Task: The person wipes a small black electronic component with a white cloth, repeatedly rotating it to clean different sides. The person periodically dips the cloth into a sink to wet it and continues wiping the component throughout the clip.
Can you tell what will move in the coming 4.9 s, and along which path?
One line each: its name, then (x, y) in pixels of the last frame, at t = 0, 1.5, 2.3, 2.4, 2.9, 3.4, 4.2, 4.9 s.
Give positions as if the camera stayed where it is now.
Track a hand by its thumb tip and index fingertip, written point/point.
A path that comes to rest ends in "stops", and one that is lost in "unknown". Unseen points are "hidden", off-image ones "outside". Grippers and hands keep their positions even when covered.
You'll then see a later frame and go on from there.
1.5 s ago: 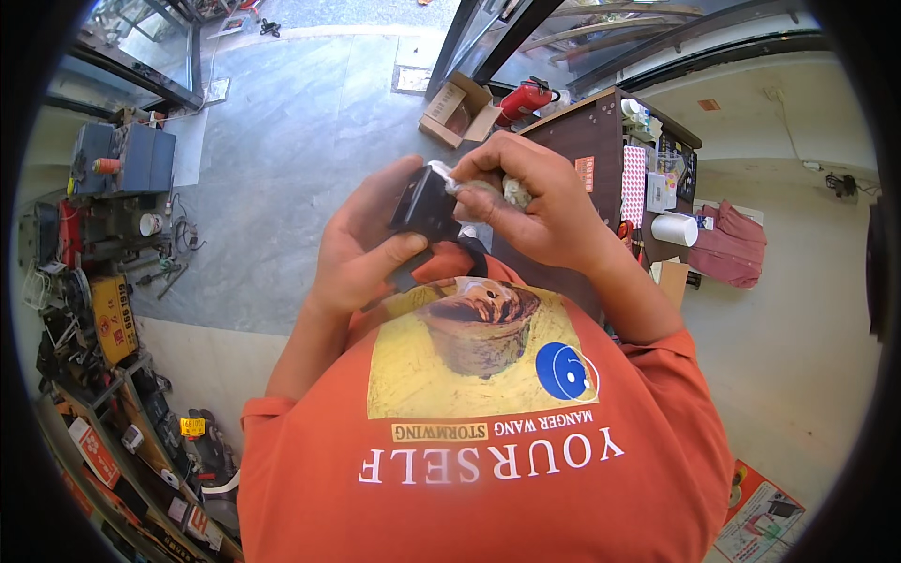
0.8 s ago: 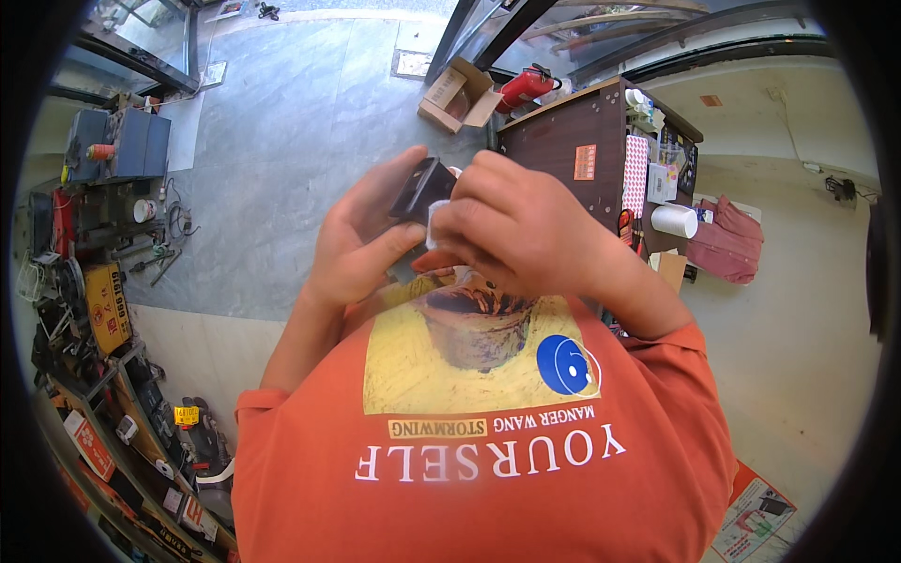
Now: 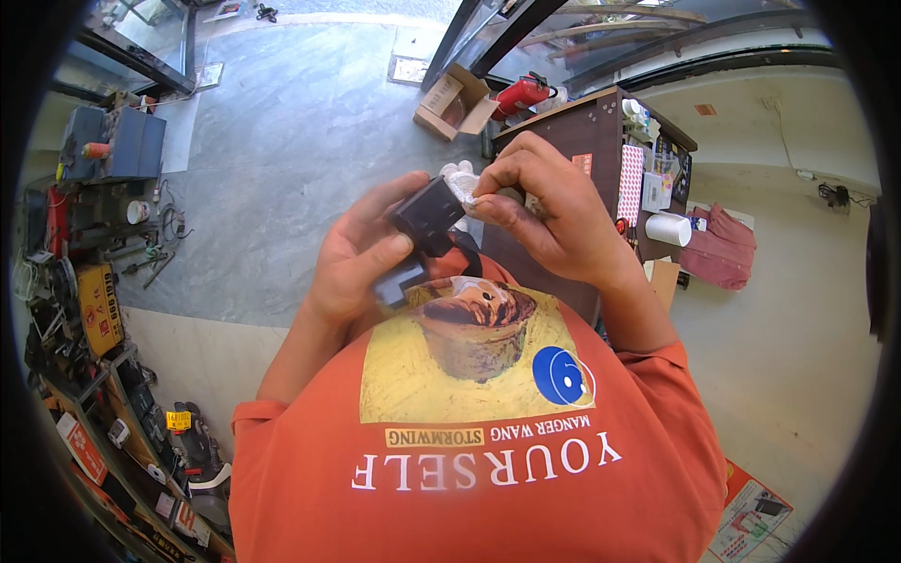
small black electronic component: (428, 214) (359, 190) outside outside outside outside outside outside
white cloth: (463, 189) (374, 152) outside outside outside outside outside outside
left hand: (406, 237)/(419, 173) (345, 207)/(361, 159) outside outside outside outside outside outside
right hand: (486, 206)/(487, 192) (393, 202)/(381, 187) outside outside outside outside outside outside

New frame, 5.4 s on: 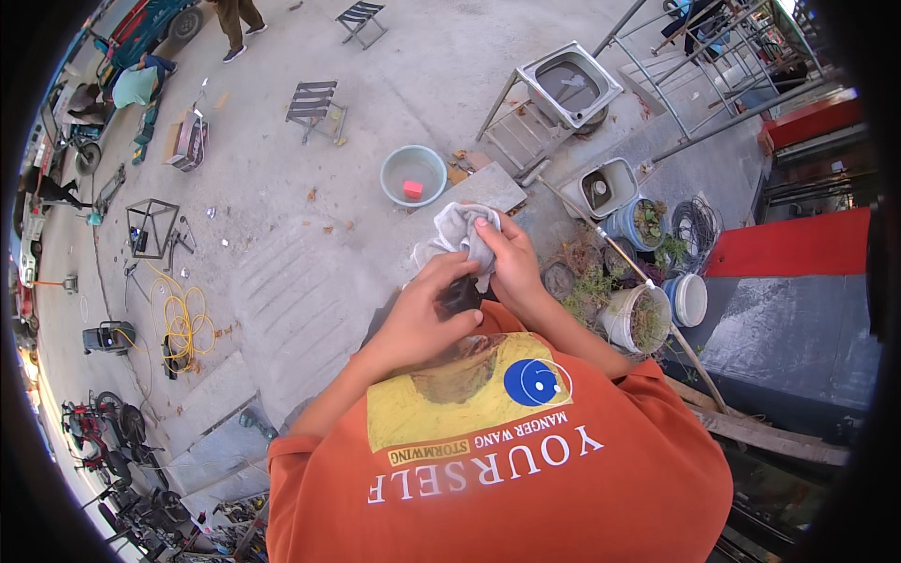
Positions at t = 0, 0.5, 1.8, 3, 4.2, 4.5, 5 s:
small black electronic component: (458, 296) (369, 181) (456, 68) (492, 59) (476, 33) (473, 29) (457, 20)
white cloth: (462, 235) (474, 162) (550, 122) (548, 135) (569, 84) (560, 74) (533, 43)
left hand: (470, 316)/(478, 267) (377, 195)/(364, 158) (464, 76)/(451, 62) (504, 66)/(486, 56) (488, 40)/(469, 28) (486, 36)/(466, 22) (468, 28)/(443, 9)
right hand: (480, 218)/(462, 206) (485, 129)/(474, 117) (560, 110)/(564, 110) (554, 124)/(552, 124) (572, 64)/(565, 69) (560, 51)/(558, 61) (524, 27)/(522, 30)

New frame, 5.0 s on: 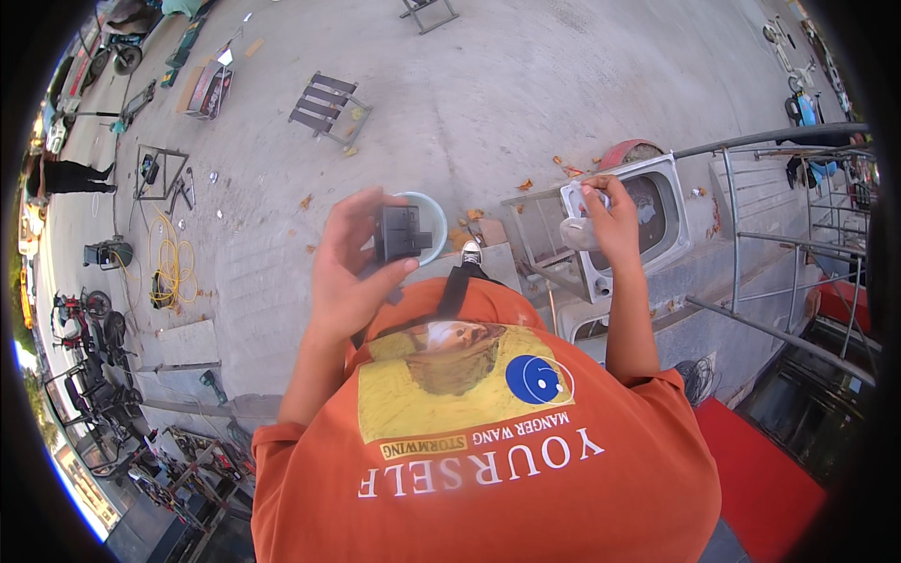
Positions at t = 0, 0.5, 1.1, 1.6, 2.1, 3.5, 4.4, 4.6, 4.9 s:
small black electronic component: (401, 234) (348, 259) (341, 271) (344, 275) (346, 277) (344, 282) (349, 289) (352, 292) (353, 296)
white cloth: (583, 222) (426, 260) (393, 283) (390, 292) (392, 295) (391, 297) (398, 273) stops
left hand: (414, 262)/(386, 192) (364, 294)/(335, 213) (357, 304)/(330, 224) (358, 310)/(332, 228) (362, 314)/(337, 230) (357, 309)/(328, 241) (362, 325)/(336, 248) stops
right hand: (585, 185)/(583, 182) (404, 272)/(401, 254) (378, 284)/(371, 271) (375, 297)/(371, 282) (375, 301)/(372, 286) (374, 295)/(374, 281) (378, 285)/(376, 271) (379, 287)/(378, 270) (379, 298)/(378, 275)

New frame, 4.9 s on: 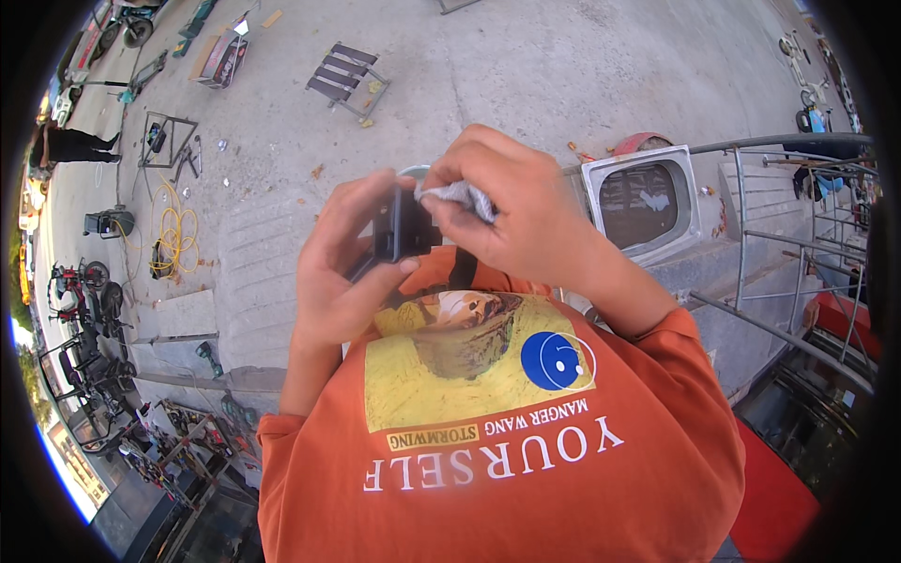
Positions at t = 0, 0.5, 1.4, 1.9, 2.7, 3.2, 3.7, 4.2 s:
small black electronic component: (403, 225) (401, 226) (391, 226) (385, 222) (384, 226) (371, 237) (366, 252) (353, 256)
white cloth: (465, 197) (496, 178) (463, 206) (435, 241) (440, 199) (431, 207) (416, 209) (438, 230)
left hand: (409, 264)/(392, 177) (408, 263)/(380, 162) (395, 266)/(368, 166) (394, 259)/(376, 174) (395, 257)/(370, 183) (384, 278)/(353, 194) (371, 292)/(340, 202) (335, 294)/(333, 201)
right hand: (436, 224)/(440, 197) (455, 186)/(461, 170) (432, 215)/(439, 197) (424, 232)/(419, 217) (410, 209)/(415, 186) (405, 226)/(405, 209) (390, 223)/(387, 207) (397, 242)/(392, 226)

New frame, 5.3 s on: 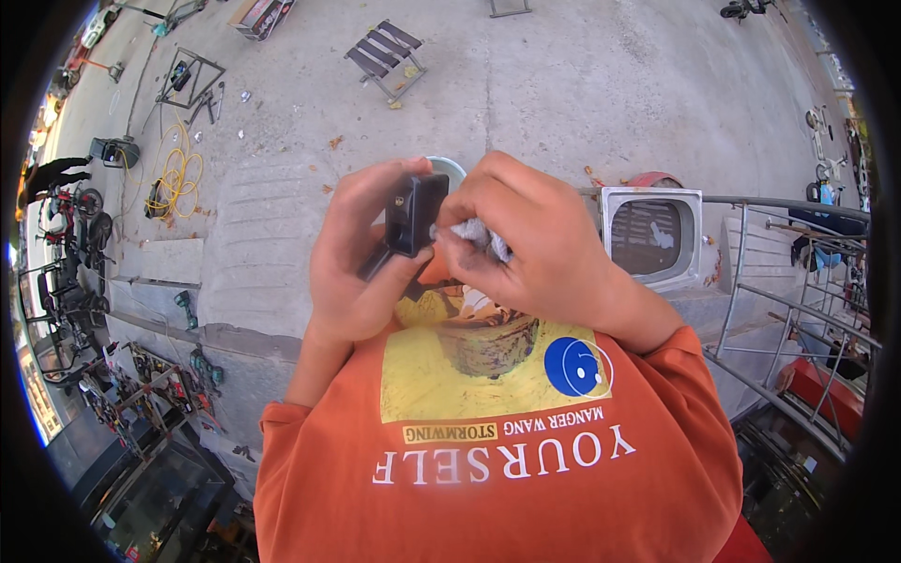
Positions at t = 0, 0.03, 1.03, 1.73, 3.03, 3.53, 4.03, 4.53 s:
white cloth: (476, 235) (477, 229) (481, 234) (509, 187) (479, 203) (510, 184) (499, 203) (493, 232)
left hand: (419, 250)/(401, 165) (418, 248)/(401, 165) (424, 242)/(394, 153) (410, 243)/(388, 150) (425, 251)/(403, 164) (429, 254)/(401, 161) (431, 256)/(406, 163) (429, 245)/(402, 157)
right hand: (451, 244)/(460, 224) (452, 241)/(461, 222) (461, 232)/(459, 218) (475, 188)/(474, 175) (465, 204)/(463, 186) (484, 183)/(486, 169) (478, 203)/(478, 188) (476, 233)/(469, 218)

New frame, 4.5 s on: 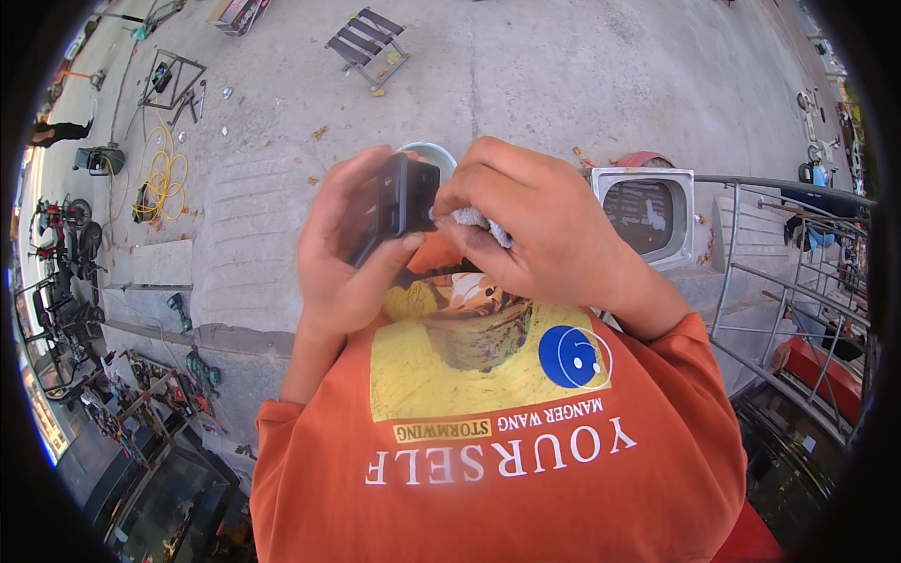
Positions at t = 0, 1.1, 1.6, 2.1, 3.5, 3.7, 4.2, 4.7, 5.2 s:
small black electronic component: (407, 197) (406, 199) (403, 200) (405, 202) (401, 207) (408, 210) (405, 208) (402, 210) (393, 219)
white cloth: (479, 221) (472, 197) (467, 222) (499, 176) (468, 194) (498, 194) (473, 210) (476, 192) (513, 174)
left hand: (413, 237)/(380, 146) (414, 234)/(386, 150) (411, 238)/(388, 152) (394, 227)/(389, 152) (398, 241)/(387, 158) (409, 253)/(390, 154) (408, 250)/(386, 155) (406, 249)/(383, 161) (369, 250)/(381, 159)
right hand: (461, 223)/(452, 208) (464, 198)/(454, 185) (463, 210)/(448, 204) (468, 179)/(461, 167) (455, 193)/(442, 184) (476, 192)/(460, 180) (465, 209)/(453, 201) (444, 206)/(436, 195) (475, 174)/(472, 160)

